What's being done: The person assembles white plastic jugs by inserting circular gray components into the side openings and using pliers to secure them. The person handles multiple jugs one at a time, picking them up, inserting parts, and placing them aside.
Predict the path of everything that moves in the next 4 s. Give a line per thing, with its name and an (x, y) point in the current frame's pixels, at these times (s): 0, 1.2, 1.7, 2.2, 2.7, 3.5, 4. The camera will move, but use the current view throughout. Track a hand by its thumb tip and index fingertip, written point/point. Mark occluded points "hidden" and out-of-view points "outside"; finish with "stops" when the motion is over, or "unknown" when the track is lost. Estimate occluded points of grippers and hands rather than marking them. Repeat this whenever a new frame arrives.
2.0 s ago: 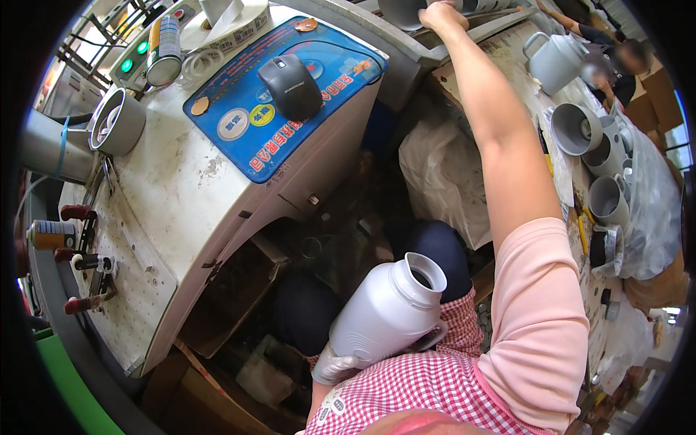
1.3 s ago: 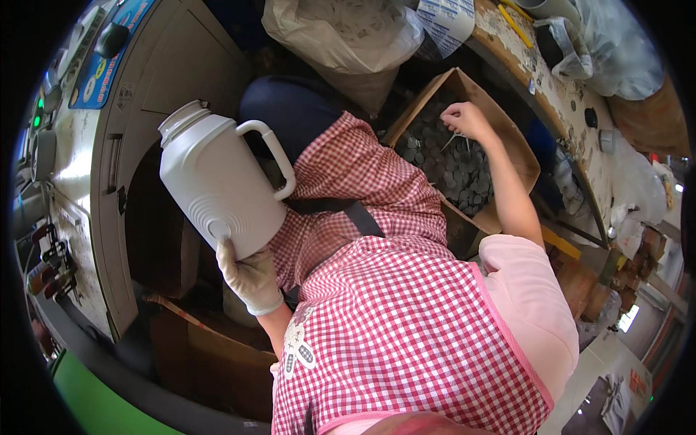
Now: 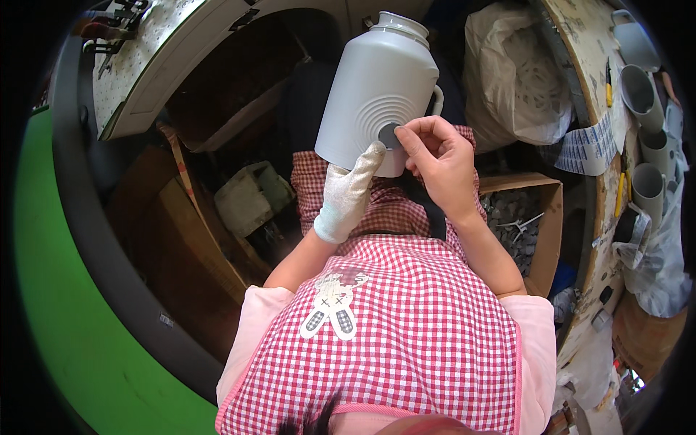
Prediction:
white plastic jug: (376, 98) (384, 111) (368, 101) (379, 91) (397, 101) (371, 108) (373, 104)
round gray disc: (389, 136) (393, 151) (366, 129) (364, 118) (398, 140) (350, 127) (360, 125)
left hand: (373, 147)/(377, 131) (380, 153)/(379, 135) (353, 135)/(353, 114) (364, 135)/(361, 109) (395, 145)/(396, 119) (349, 157)/(359, 126) (354, 150)/(359, 128)
right hand: (401, 132)/(403, 132) (397, 144)/(415, 145) (372, 125)/(416, 117) (369, 116)/(410, 106) (409, 138)/(444, 126) (468, 77)/(469, 73) (605, 48)/(597, 48)

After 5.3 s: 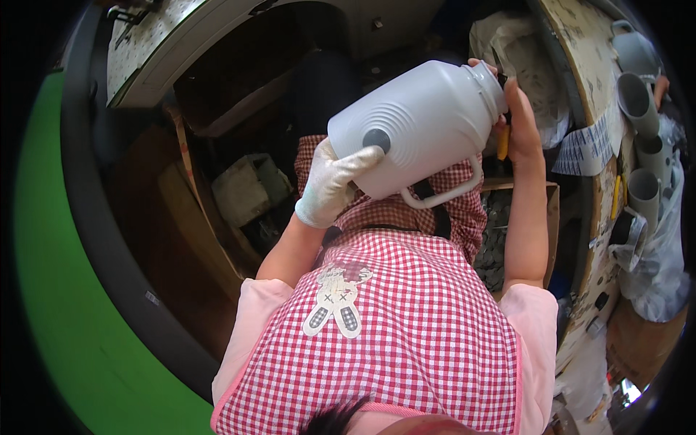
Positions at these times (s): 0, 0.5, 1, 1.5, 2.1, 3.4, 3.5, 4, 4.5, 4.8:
white plastic jug: (415, 125) (398, 97) (379, 92) (373, 94) (396, 101) hidden hidden hidden hidden hidden
round gray disc: (376, 141) (377, 105) (393, 98) (396, 101) (373, 118) hidden hidden hidden hidden hidden
yellow-handled knife: (503, 122) (503, 127) (408, 119) (456, 119) (503, 123) (603, 92) (602, 86) stops
left hand: (379, 148)/(380, 126) (363, 110)/(367, 103) (384, 116)/(391, 112) (394, 119)/(394, 118) (362, 128)/(367, 121) unknown
right hand: (502, 73)/(474, 66) (495, 51)/(483, 46) (423, 140)/(406, 105) (425, 145)/(407, 110) (514, 70)/(492, 70) (582, 51)/(598, 53) (564, 35)/(573, 25) (499, 74)/(501, 62) (497, 103)/(497, 90) (556, 147)/(539, 130)

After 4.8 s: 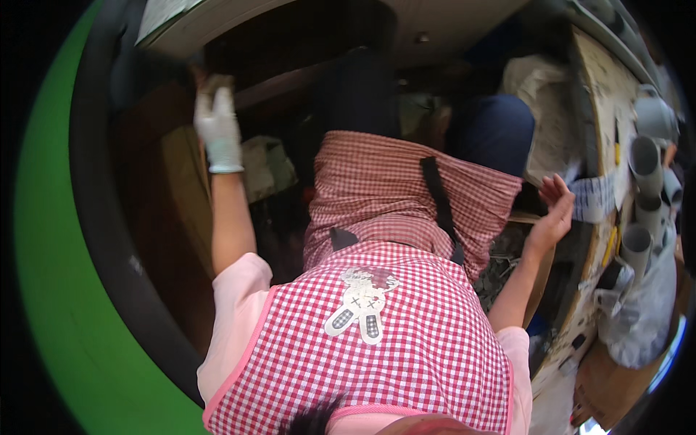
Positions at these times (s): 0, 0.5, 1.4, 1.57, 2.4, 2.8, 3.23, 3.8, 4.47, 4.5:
white plastic jug: hidden hidden (113, 225) (141, 199) (429, 193) (440, 195) (342, 127) (320, 140) (293, 65) (290, 63)
yellow-handled knife: (617, 147) (617, 147) (617, 147) (617, 147) (617, 147) (619, 136) (570, 92) (418, 143) (423, 147) (457, 156)
thin white plastic sprue: hidden hidden hidden hidden (465, 103) (383, 159) (327, 158) (409, 204) hidden hidden
left hand: (224, 83)/(219, 74) (180, 197)/(173, 195) (144, 211)/(139, 223) (163, 207)/(161, 212) (434, 163)/(436, 100) (421, 173)/(418, 157) (363, 171)/(340, 126) (400, 196)/(394, 177) (338, 100)/(306, 75) (330, 90)/(290, 59)
right hand: (569, 195)/(555, 176) (505, 139)/(490, 137) (510, 150)/(511, 149) (496, 141)/(495, 140) (465, 165)/(445, 117) (612, 133)/(616, 132) (581, 99)/(563, 84) (400, 150)/(420, 157) (424, 118)/(416, 154) (444, 109)/(433, 144)

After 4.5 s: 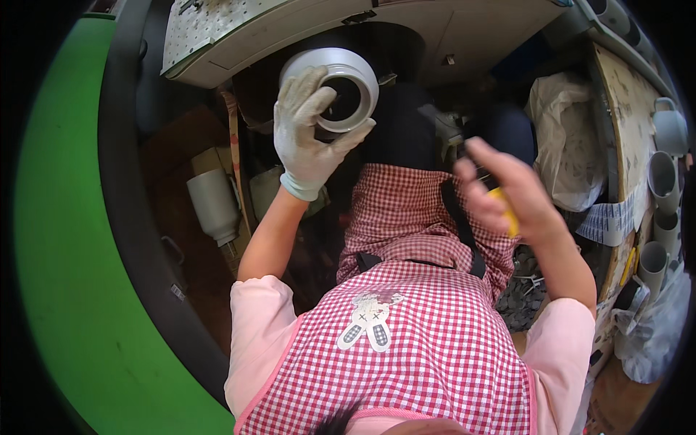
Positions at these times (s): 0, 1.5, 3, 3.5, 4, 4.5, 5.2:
white plastic jug: outside outside hidden hidden (588, 6) hidden hidden
white plastic jug: (331, 91) (399, 147) (422, 148) (428, 125) (413, 114) (438, 120) (456, 139)
yellow-handled knife: (487, 191) (637, 169) stops
left hand: (369, 118)/(332, 90) (436, 211)/(427, 129) (354, 178)/(376, 150) (356, 145)/(378, 124) (346, 137)/(363, 119) (394, 140)/(398, 133) (413, 154)/(425, 144)
right hand: (476, 141)/(465, 176) (443, 216)/(421, 191) unknown

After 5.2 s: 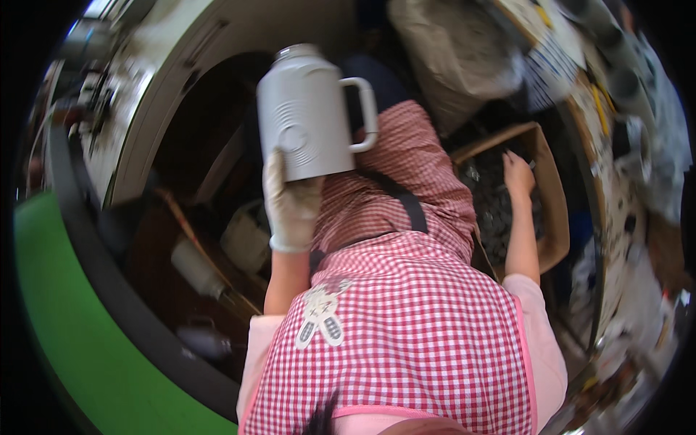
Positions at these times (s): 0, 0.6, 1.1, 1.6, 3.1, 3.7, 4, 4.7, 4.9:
white plastic jug: (304, 115) (306, 114) (311, 110) (312, 112) (297, 106) (291, 105) (282, 106) (287, 111) (288, 111)
round gray disc: (507, 153) (323, 133) (341, 127) (331, 139) (282, 128) (285, 130) (278, 131) (281, 133) (285, 134)
yellow-handled knife: (541, 13) (541, 13) (541, 13) (541, 13) hidden (314, 126) (307, 132) (297, 136) (313, 116)
left hand: (270, 155)/(284, 138) (311, 151)/(316, 133) (322, 152)/(322, 136) (323, 152)/(320, 136) (284, 141)/(282, 122) (288, 155)/(288, 135) (280, 158)/(280, 131) (270, 151)/(278, 132) (282, 151)/(285, 133)
right hand: (505, 156)/(508, 150) (326, 133)/(319, 111) (340, 127)/(347, 123) (331, 139)/(341, 140) outside (334, 140)/(308, 112) (328, 150)/(303, 119) (324, 150)/(295, 122) (323, 156)/(294, 130)

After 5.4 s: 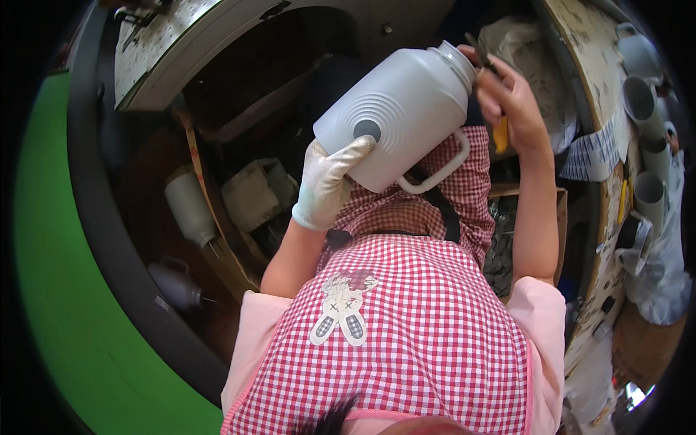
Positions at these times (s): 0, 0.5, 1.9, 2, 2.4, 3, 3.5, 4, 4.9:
white plastic jug: (394, 116) (376, 101) (417, 98) (414, 86) (377, 79) hidden hidden hidden hidden
white plastic jug: (190, 208) (190, 208) (190, 208) (190, 208) (190, 208) (190, 208) (190, 208) (202, 193) (269, 127)
round gray disc: (367, 132) (375, 103) (374, 127) (357, 123) (388, 140) hidden hidden hidden hidden
yellow-handled knife: (492, 87) hidden (518, 86) (528, 85) (578, 82) (608, 83) stops
left hand: (372, 138)/(371, 120) (355, 116)/(369, 109) (370, 125)/(366, 116) (350, 121)/(352, 111) (320, 117)/(331, 106) unknown
right hand: (470, 75)/(463, 57) (451, 92)/(438, 58) (485, 97)/(488, 65) (480, 95)/(494, 48) (563, 10)/(559, 2) (553, 55)/(554, 42) (524, 83)/(521, 75) (546, 134)/(544, 123) (441, 87)/(390, 91)

